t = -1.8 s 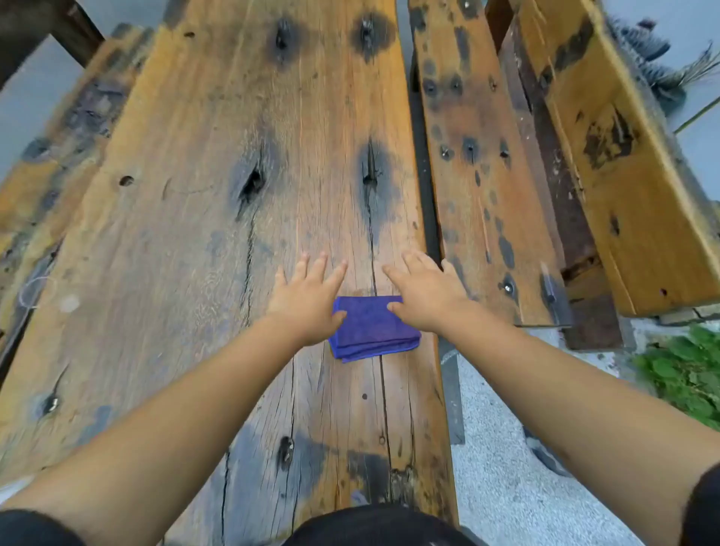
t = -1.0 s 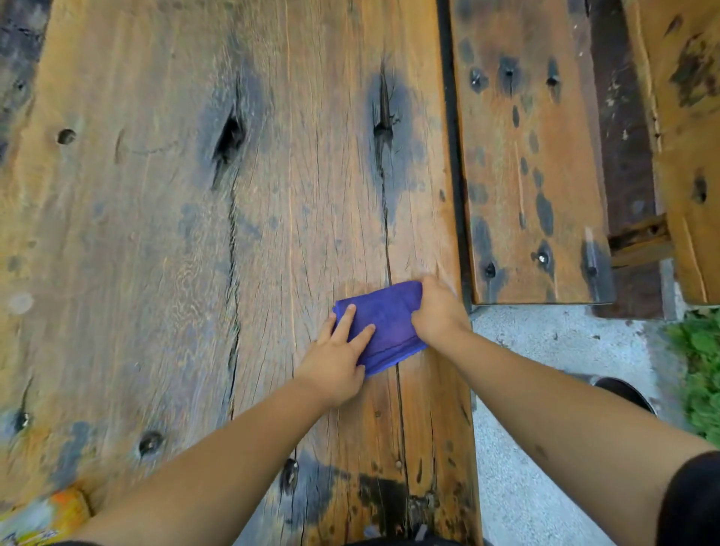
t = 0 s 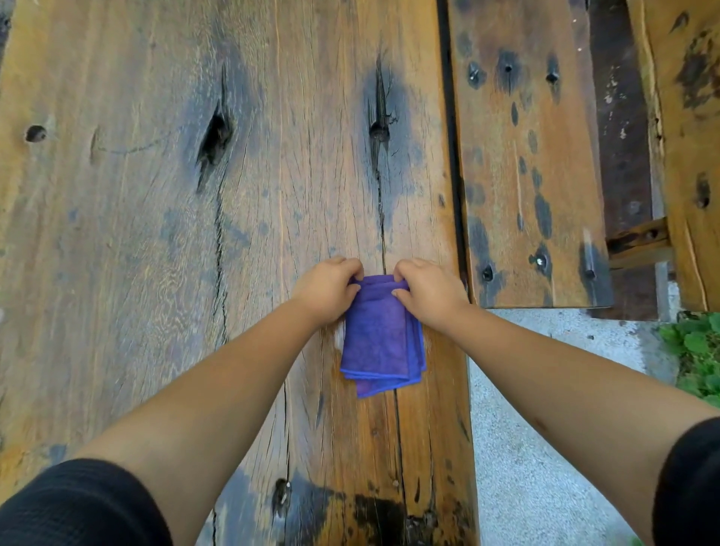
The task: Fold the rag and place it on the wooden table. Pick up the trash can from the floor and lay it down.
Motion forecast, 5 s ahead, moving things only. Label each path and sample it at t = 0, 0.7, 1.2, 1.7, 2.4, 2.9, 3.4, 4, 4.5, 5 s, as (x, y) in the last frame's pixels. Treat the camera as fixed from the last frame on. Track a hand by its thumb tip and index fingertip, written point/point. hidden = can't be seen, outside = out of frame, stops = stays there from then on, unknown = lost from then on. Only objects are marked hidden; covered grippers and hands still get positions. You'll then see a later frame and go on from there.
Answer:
purple rag: (381, 333) (375, 360) (376, 364) (410, 371) outside outside outside outside (650, 503) (678, 496)
left hand: (354, 286)/(357, 279) (355, 387)/(356, 368) (361, 358)/(353, 345) (397, 369)/(378, 340) outside outside outside outside (601, 469)/(618, 453) (621, 446)/(624, 447)
right hand: (397, 290)/(399, 283) (394, 387)/(397, 360) (384, 356)/(396, 343) (416, 359)/(422, 329) outside outside outside outside (647, 501)/(674, 510) (675, 493)/(703, 501)

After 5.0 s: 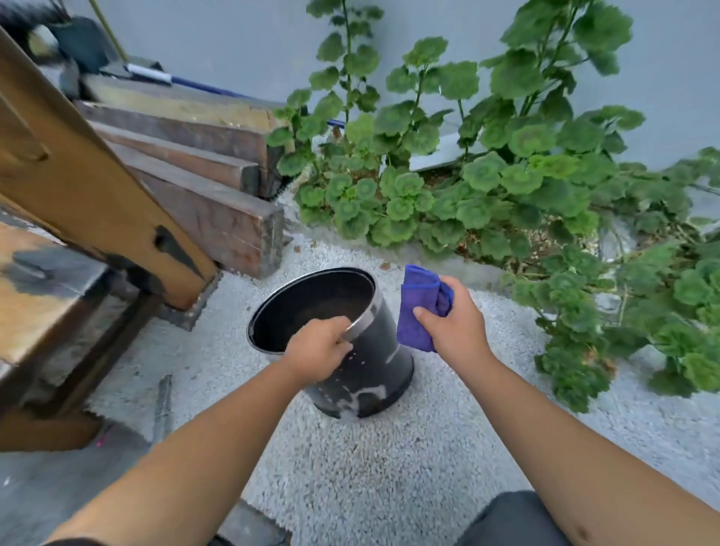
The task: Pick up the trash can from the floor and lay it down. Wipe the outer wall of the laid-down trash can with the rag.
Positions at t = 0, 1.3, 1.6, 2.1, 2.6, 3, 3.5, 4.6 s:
purple rag: (424, 306) (300, 301) (325, 304) (375, 317) (308, 296) (385, 318) (353, 303) (377, 316)
black trash can with silver rim: (335, 343) (333, 352) (321, 350) (327, 347) (335, 347) (330, 344) stops
left hand: (348, 344)/(342, 343) (295, 334)/(287, 299) (287, 327)/(267, 289) (305, 332)/(292, 288) (305, 320)/(297, 283) (310, 314)/(296, 280) (312, 308)/(300, 282) (304, 328)/(291, 291)
right hand: (415, 309)/(431, 279) (290, 307)/(303, 291) (316, 304)/(329, 292) (367, 314)/(377, 316) (300, 310)/(307, 288) (384, 316)/(383, 320) (339, 303)/(353, 282) (372, 324)/(377, 305)

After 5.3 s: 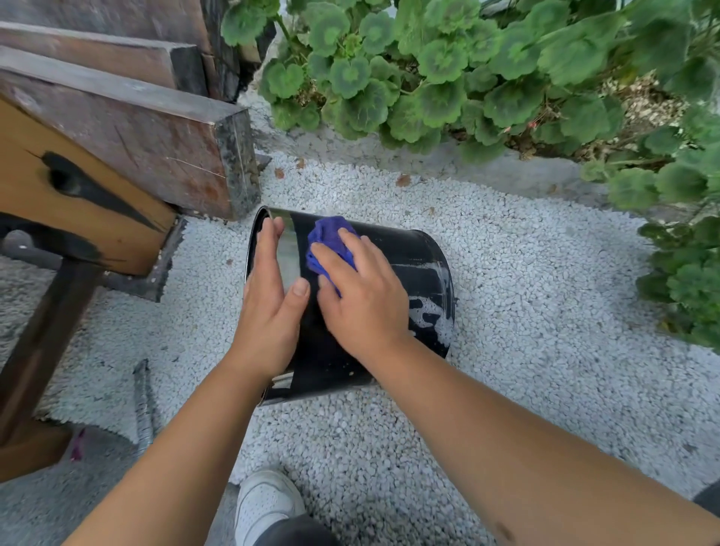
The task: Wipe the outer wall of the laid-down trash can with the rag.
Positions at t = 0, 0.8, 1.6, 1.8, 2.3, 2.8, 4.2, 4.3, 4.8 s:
purple rag: (333, 250) (328, 245) (418, 275) (385, 271) (389, 265) (425, 328) (326, 249) (332, 260) (420, 281)
black trash can with silver rim: (349, 304) (353, 300) (347, 299) (341, 299) (340, 296) (353, 283) (348, 284) (347, 286) (342, 286)
left hand: (302, 272)/(268, 220) (318, 252)/(298, 212) (324, 331)/(298, 258) (305, 310)/(275, 252) (291, 296)/(269, 249) (336, 271)/(306, 217) (307, 258)/(294, 217) (297, 259)/(286, 220) (277, 264)/(270, 228)
right hand: (329, 275)/(324, 248) (316, 263)/(318, 229) (407, 295)/(411, 268) (370, 293)/(378, 263) (380, 288)/(380, 260) (406, 348)/(422, 311) (322, 268)/(320, 230) (306, 276)/(310, 247) (406, 291)/(406, 268)

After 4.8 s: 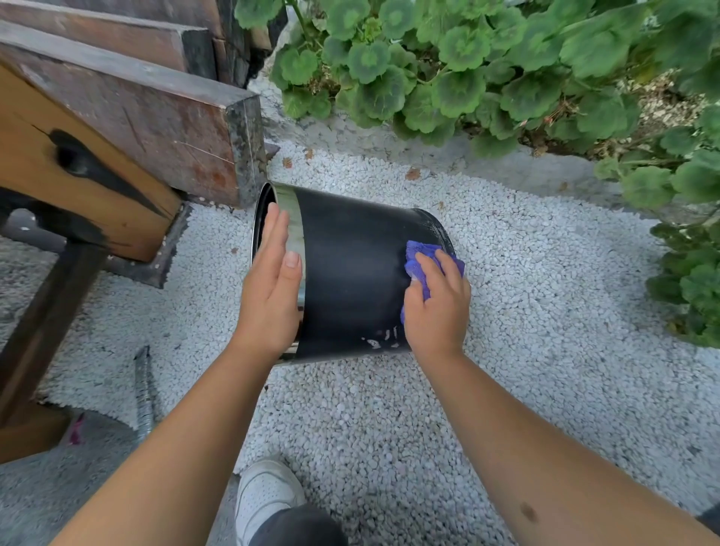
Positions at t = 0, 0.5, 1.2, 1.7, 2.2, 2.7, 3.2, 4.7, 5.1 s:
purple rag: (431, 274) (391, 264) (441, 271) (429, 282) (446, 244) (429, 241) (349, 231) (344, 226) (437, 221)
black trash can with silver rim: (354, 274) (347, 274) (361, 249) (351, 262) (343, 266) (342, 275) (362, 261) (361, 247) (344, 245)
left hand: (290, 248)/(283, 213) (313, 299)/(287, 241) (325, 227)/(298, 184) (319, 284)/(289, 217) (304, 256)/(265, 194) (310, 245)/(303, 226) (319, 205)/(315, 191) (308, 213)/(297, 187) (285, 209)/(267, 176)
right hand: (416, 283)/(417, 260) (376, 283)/(378, 255) (424, 280)/(429, 253) (418, 287)/(428, 262) (446, 236)/(440, 220) (430, 240)/(429, 212) (335, 248)/(333, 219) (330, 246)/(333, 215) (416, 232)/(421, 205)

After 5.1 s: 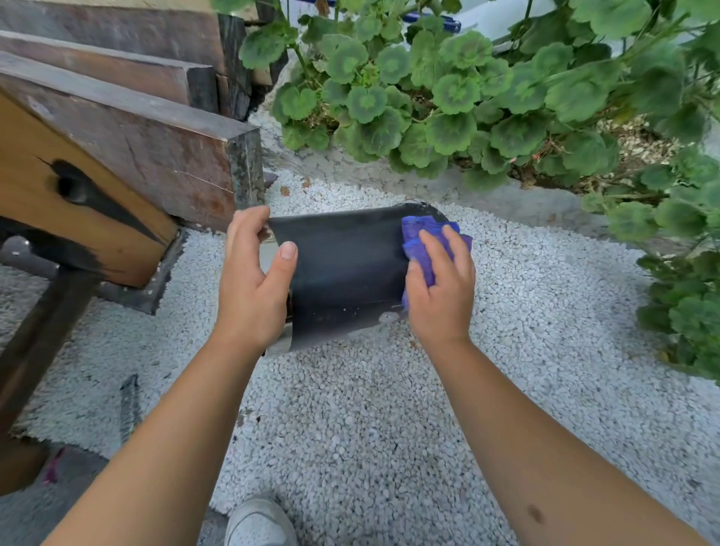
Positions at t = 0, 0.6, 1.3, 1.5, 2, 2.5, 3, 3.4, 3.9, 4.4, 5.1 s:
purple rag: (433, 252) (429, 236) (366, 242) (334, 259) (427, 262) (357, 266) (439, 259) (441, 257) (437, 267) (435, 242) (343, 262)
black trash can with silver rim: (343, 277) (340, 298) (352, 301) (365, 301) (343, 307) (352, 301) (354, 294) (344, 292) (327, 313) (333, 311) (320, 319)
left hand: (286, 242)/(268, 209) (311, 276)/(246, 218) (293, 250)/(295, 230) (298, 254)/(304, 234) (283, 264)/(273, 242) (295, 257)/(284, 239) (296, 235)/(284, 219) (316, 300)/(255, 234) (299, 267)/(240, 215) (342, 272)/(279, 206) (325, 269)/(337, 254)
right hand: (413, 263)/(417, 237) (429, 237)/(417, 242) (364, 249)/(366, 212) (325, 284)/(322, 247) (412, 277)/(413, 244) (337, 285)/(344, 253) (421, 280)/(422, 251) (425, 271)/(428, 242) (440, 259)/(445, 236) (435, 240)/(438, 213) (348, 261)/(372, 191)

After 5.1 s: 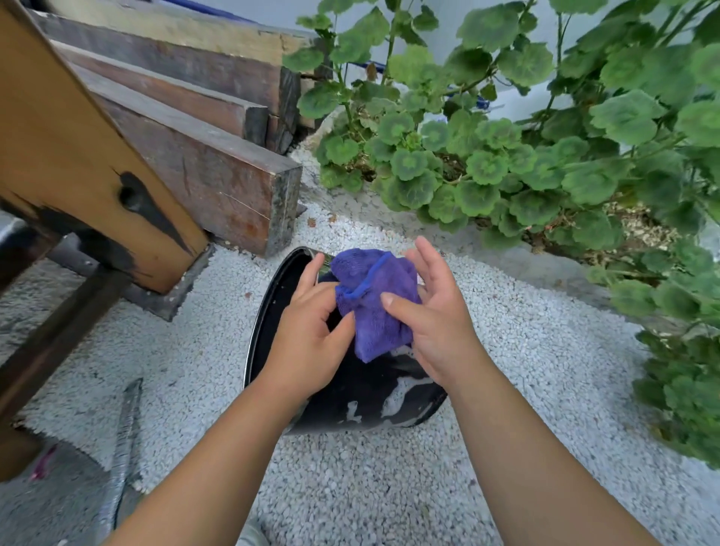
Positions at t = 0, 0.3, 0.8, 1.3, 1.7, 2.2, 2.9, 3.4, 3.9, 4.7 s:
purple rag: (375, 301) (386, 292) (402, 294) (405, 286) (378, 308) (368, 316) (352, 298) (435, 327) (392, 307) (423, 330)
black trash can with silver rim: (344, 351) (344, 351) (344, 351) (344, 351) (344, 351) (344, 351) (357, 346) (351, 346) (352, 343) (352, 336)
left hand: (358, 305)/(370, 293) (345, 303)/(357, 296) (360, 323)/(368, 324) (374, 331)/(363, 305) (380, 339)/(360, 264) (362, 326)/(346, 273) (355, 313)/(321, 251) (347, 337)/(321, 265) (345, 335)/(310, 268) (314, 306)/(287, 259)
right hand: (380, 300)/(407, 242) (423, 282)/(430, 274) (433, 284)/(418, 273) (410, 277)/(414, 261) (379, 310)/(371, 268) (364, 307)/(366, 288) (346, 312)/(349, 284) (427, 332)/(432, 309) (388, 313)/(390, 274) (411, 341)/(414, 318)

